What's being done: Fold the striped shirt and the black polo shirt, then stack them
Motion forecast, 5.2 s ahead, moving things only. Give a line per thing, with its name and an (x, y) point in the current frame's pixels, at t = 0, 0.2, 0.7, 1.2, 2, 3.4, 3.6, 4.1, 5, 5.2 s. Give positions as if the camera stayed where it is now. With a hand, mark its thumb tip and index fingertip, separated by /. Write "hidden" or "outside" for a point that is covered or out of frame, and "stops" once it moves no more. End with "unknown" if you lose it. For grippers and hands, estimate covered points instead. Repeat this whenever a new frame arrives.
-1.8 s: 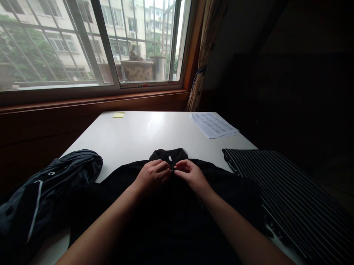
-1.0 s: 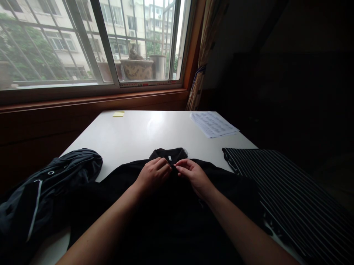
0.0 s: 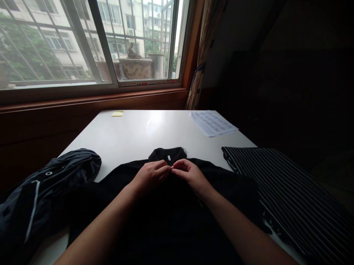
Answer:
left hand: (168, 172)/(170, 172) (167, 169)/(168, 169) (165, 170)/(166, 172) (165, 169)/(168, 170) (168, 169)/(167, 165) (168, 168)/(164, 157) (168, 168)/(163, 157) (168, 168)/(163, 158) (170, 169)/(166, 158) (170, 169)/(166, 159)
right hand: (173, 170)/(174, 167) (172, 170)/(171, 166) (171, 173)/(171, 167) (172, 173)/(171, 167) (173, 175)/(169, 171) (172, 172)/(170, 173) (173, 172)/(170, 173) (173, 172)/(170, 171) stops

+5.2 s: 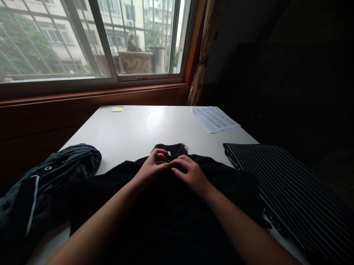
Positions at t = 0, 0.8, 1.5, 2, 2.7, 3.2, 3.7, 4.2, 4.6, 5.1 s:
left hand: (171, 164)/(167, 154) (171, 165)/(168, 155) (172, 168)/(169, 155) (170, 166)/(169, 157) (170, 161)/(168, 158) (172, 167)/(171, 158) (172, 164)/(168, 156) (171, 164)/(169, 159) (174, 166)/(172, 161) (172, 165)/(171, 162)

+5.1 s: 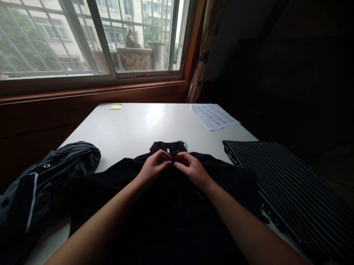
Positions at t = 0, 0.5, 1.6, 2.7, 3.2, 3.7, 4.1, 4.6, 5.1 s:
left hand: (172, 162)/(171, 159) (167, 157)/(169, 156) (152, 151)/(152, 144) (153, 150)/(153, 142) (160, 158)/(166, 154) (162, 161)/(168, 157) (158, 161)/(163, 161) (163, 165)/(172, 159) (163, 165)/(171, 161)
right hand: (175, 164)/(174, 158) (184, 156)/(181, 147) (182, 157)/(180, 153) (184, 142)/(183, 140) (181, 161)/(180, 156) (182, 157)/(178, 157) (183, 162)/(176, 161) (184, 164)/(176, 159) (181, 169)/(172, 161)

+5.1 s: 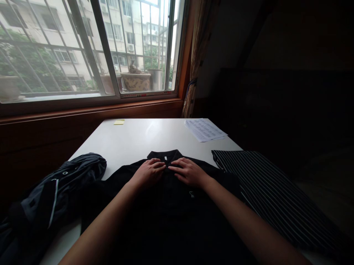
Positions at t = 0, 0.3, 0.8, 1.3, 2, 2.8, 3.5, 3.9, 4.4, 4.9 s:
black polo shirt: (165, 220) (166, 220) (166, 220) (165, 221) (165, 223) (167, 224) (166, 224) (166, 219) (165, 214) (163, 209)
left hand: (161, 172)/(167, 168) (162, 173)/(167, 172) (163, 175)/(169, 171) (166, 177)/(173, 171) (167, 181)/(174, 170) (120, 182)/(119, 172) (113, 177)/(120, 171) (151, 174)/(150, 162) (141, 160)/(141, 154) (148, 154)/(147, 153)
right hand: (176, 175)/(168, 168) (176, 176)/(168, 168) (177, 173)/(170, 169) (183, 166)/(177, 163) (196, 173)/(192, 164) (226, 177)/(225, 175) (228, 174)/(228, 171) (177, 174)/(178, 165) (178, 163)/(177, 160) (174, 154)/(176, 151)

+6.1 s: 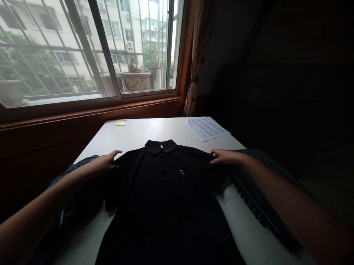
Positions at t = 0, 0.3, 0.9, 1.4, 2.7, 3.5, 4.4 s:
black polo shirt: (165, 204) (166, 207) (166, 207) (166, 205) (165, 208) (165, 211) (166, 200)
left hand: (117, 166)/(121, 152) (109, 158)/(116, 151) (156, 165)/(151, 156) (149, 160)/(143, 152) (156, 174)/(154, 162) (144, 162)/(141, 156) (143, 151)/(140, 146)
right hand: (212, 163)/(210, 158) (219, 158)/(215, 149) (181, 161)/(183, 152) (185, 152)/(186, 145) (173, 189)/(172, 173) (182, 158)/(181, 154) (177, 148)/(178, 143)

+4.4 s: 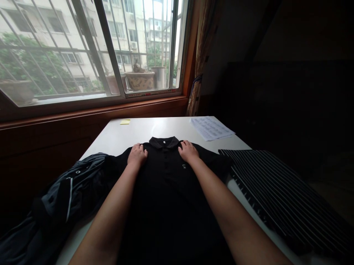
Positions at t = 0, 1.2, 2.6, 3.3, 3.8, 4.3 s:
black polo shirt: (168, 199) (168, 195) (170, 215) stops
left hand: (146, 150)/(142, 145) (158, 168)/(159, 158) outside/(114, 260) outside unknown
right hand: (179, 147)/(180, 143) (186, 154)/(184, 147) outside/(234, 228) (263, 262)/(238, 217) outside/(255, 255) (254, 236)/(241, 220)

